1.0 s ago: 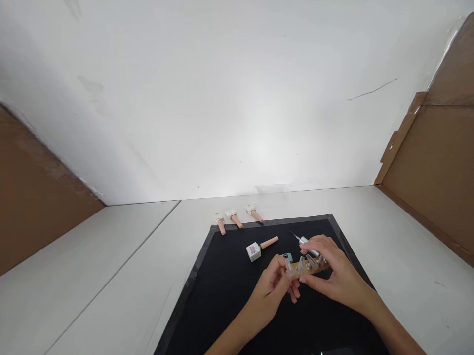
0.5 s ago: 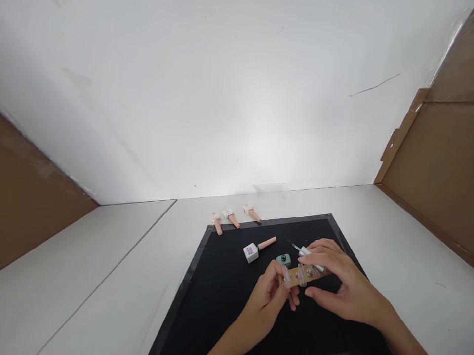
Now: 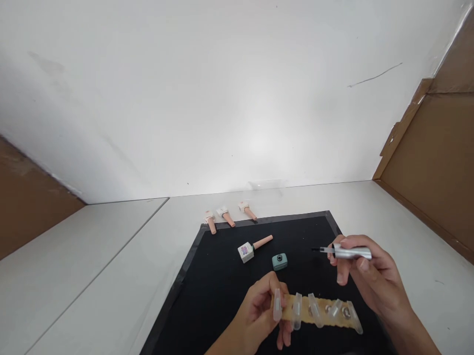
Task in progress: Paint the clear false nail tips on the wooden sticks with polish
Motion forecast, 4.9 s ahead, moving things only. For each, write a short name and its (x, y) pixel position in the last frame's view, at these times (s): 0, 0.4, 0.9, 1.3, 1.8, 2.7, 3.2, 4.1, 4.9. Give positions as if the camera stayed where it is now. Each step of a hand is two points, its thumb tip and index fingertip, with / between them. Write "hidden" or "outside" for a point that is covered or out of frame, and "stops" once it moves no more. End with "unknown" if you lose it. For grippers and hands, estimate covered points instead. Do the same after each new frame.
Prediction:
wooden holder with clear false nail tips: (317, 312) (316, 324) (317, 333) (314, 332) (314, 336) (312, 322) stops
nail polish brush with silver cap: (347, 252) (333, 268) (311, 301) (318, 296) (307, 303) (309, 295) (310, 286) (311, 286) (308, 293)
left hand: (280, 307)/(277, 311) (287, 317)/(280, 321) (295, 327)/(283, 329) (292, 328)/(282, 331) (297, 337)/(283, 332) (292, 330)/(288, 322) (297, 321)/(290, 320) (297, 325)/(290, 325) (296, 326)/(289, 324)
right hand: (360, 260)/(340, 247) (351, 274)/(323, 267) (323, 320)/(301, 314) (335, 305)/(310, 306) (316, 321)/(297, 315) (311, 309)/(301, 309) (306, 291)/(304, 294) (304, 286)/(304, 290) (304, 295)/(300, 299)

